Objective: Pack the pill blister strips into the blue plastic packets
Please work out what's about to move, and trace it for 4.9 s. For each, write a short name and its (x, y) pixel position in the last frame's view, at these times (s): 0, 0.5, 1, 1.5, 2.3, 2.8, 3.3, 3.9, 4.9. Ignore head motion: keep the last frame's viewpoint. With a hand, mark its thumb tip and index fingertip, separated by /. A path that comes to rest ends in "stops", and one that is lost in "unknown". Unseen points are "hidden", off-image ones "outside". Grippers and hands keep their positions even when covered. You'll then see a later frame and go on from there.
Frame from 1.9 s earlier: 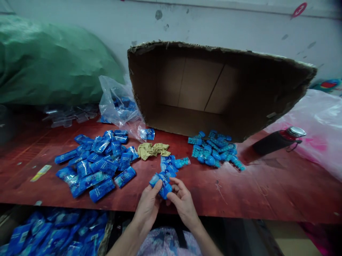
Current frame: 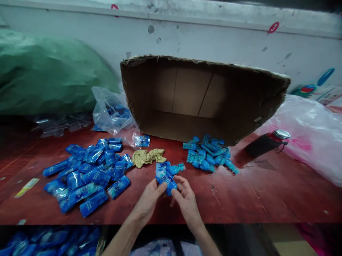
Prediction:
blue plastic packet: (167, 181) (162, 189) (159, 190) hidden hidden hidden hidden hidden hidden
blue plastic packet: hidden hidden hidden (156, 188) (158, 190) (158, 190) (158, 190) (153, 189) (150, 184)
left hand: (165, 181)/(171, 179) (165, 189)/(168, 190) (161, 189)/(167, 190) (135, 166)/(127, 154) (150, 161)/(155, 155) (160, 166)/(163, 160) (156, 154)/(157, 148) (147, 180)/(145, 169) (145, 190)/(145, 184)
right hand: (172, 188)/(174, 178) (168, 196)/(168, 183) (169, 192)/(164, 185) (166, 186)/(163, 179) (163, 163)/(159, 159) (168, 180)/(163, 176) (172, 169)/(172, 166) (161, 189)/(159, 181) (158, 183)/(157, 179)

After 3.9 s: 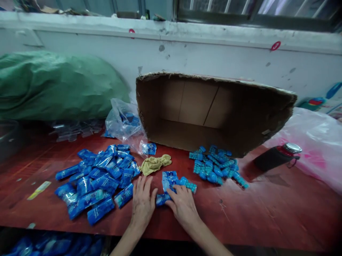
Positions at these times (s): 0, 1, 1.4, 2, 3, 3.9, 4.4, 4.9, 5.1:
blue plastic packet: (163, 198) (159, 193) (157, 197) (152, 197) (143, 185) (152, 194) (155, 200) (158, 203) (158, 203)
left hand: (155, 188)/(153, 176) (153, 198)/(152, 192) (155, 196)/(154, 196) (157, 190)/(156, 192) (149, 185)/(149, 189) (157, 191)/(157, 194) (159, 195)/(159, 194) (161, 196)/(163, 198) (158, 195)/(159, 199)
right hand: (168, 199)/(166, 190) (166, 192)/(165, 188) (167, 190)/(166, 192) (172, 200)/(164, 195) (157, 165)/(155, 163) (158, 194)/(159, 200) (161, 197)/(163, 201) (166, 192)/(168, 202) (169, 194)/(164, 197)

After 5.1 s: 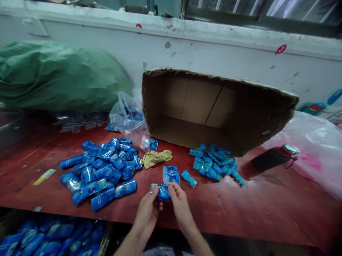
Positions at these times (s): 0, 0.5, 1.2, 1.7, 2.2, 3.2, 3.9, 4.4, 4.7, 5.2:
blue plastic packet: (160, 192) (161, 192) (160, 191) (160, 191) (160, 191) (164, 193) (165, 192) (164, 186) (166, 187) (169, 192)
turquoise pill blister strip: (189, 178) (184, 173) (179, 186) (181, 186) (178, 189) (177, 194) (176, 194) (172, 189) (172, 192) (173, 199)
right hand: (170, 186)/(165, 189) (183, 177)/(183, 165) (181, 190)/(184, 176) (182, 191)/(189, 181) (180, 196)/(186, 185) (181, 202)/(183, 190) (177, 203)/(182, 189) (174, 192)/(177, 187) (174, 201)/(178, 183) (172, 213)/(173, 180)

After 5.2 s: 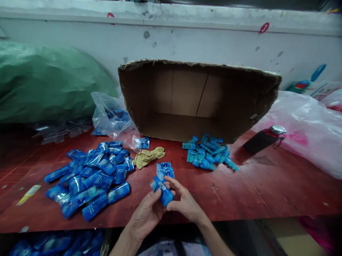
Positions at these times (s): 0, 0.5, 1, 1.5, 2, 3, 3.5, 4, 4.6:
blue plastic packet: (165, 171) (165, 171) (165, 171) (165, 171) (165, 171) (165, 171) (165, 171) (164, 175) (159, 182)
left hand: (162, 190)/(167, 186) (165, 191)/(170, 187) (165, 190)/(171, 188) (165, 192)/(170, 190) (160, 191)/(165, 188) (162, 195)/(167, 191) (115, 167)/(122, 162) (152, 178)/(152, 176) (160, 180)/(162, 181)
right hand: (166, 211)/(164, 178) (168, 210)/(164, 178) (168, 207)/(162, 182) (165, 204)/(161, 185) (164, 202)/(165, 182) (164, 203)/(161, 186) (158, 159)/(160, 150) (169, 174)/(166, 167) (166, 182)/(164, 174)

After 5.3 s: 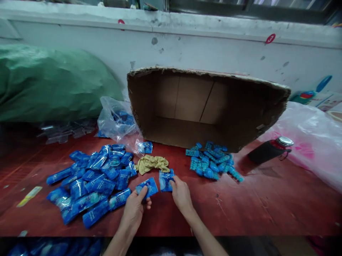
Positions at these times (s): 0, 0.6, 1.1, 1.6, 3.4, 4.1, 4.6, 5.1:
blue plastic packet: (147, 188) (169, 184) (178, 182) (168, 187) (171, 190) (166, 190) (165, 193) (161, 198)
turquoise pill blister strip: hidden hidden hidden hidden hidden (188, 197) (182, 201) (177, 207)
left hand: (152, 187)/(150, 191) (165, 179)/(164, 177) (159, 158)/(158, 157) (170, 186)/(168, 186) (176, 193)/(172, 198) (165, 192)/(165, 197) (160, 193)/(162, 199) (157, 194)/(159, 199)
right hand: (170, 182)/(169, 186) (171, 181)/(169, 187) (181, 180)/(179, 185) (171, 186)/(170, 190) (226, 160)/(225, 154) (191, 196)/(189, 188) (183, 204)/(179, 198) (179, 209)/(172, 203)

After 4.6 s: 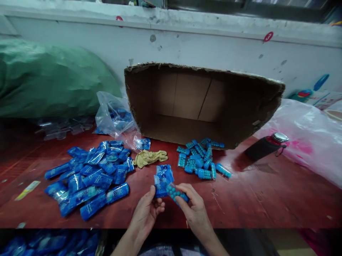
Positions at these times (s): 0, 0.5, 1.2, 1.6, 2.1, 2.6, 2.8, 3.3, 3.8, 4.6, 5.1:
blue plastic packet: (161, 187) (158, 192) (154, 195) (155, 193) (156, 203) (160, 201) (158, 200) (138, 188) (118, 178) stops
turquoise pill blister strip: (177, 193) (172, 199) (161, 207) (162, 201) (160, 213) hidden hidden hidden hidden hidden hidden
blue plastic packet: (165, 172) (165, 172) (165, 172) (165, 172) (165, 172) (165, 172) (165, 172) (165, 172) (165, 172) (160, 177) (160, 186)
left hand: (157, 187)/(158, 193) (153, 187)/(155, 192) (154, 189)/(152, 190) (157, 188)/(158, 189) (156, 199)/(163, 193) (161, 195)/(166, 199) (161, 200)/(166, 196) (98, 175)/(119, 167) (153, 158)/(155, 154) (158, 184)/(153, 178) (161, 184)/(160, 184)
right hand: (178, 197)/(174, 190) (174, 201)/(167, 195) (162, 210)/(161, 197) (165, 203)/(164, 197) (160, 221)/(162, 188) (165, 209)/(162, 195) (167, 206)/(162, 192) (164, 189)/(161, 179) (158, 157)/(155, 159) (168, 185)/(163, 182) (163, 185)/(162, 191)

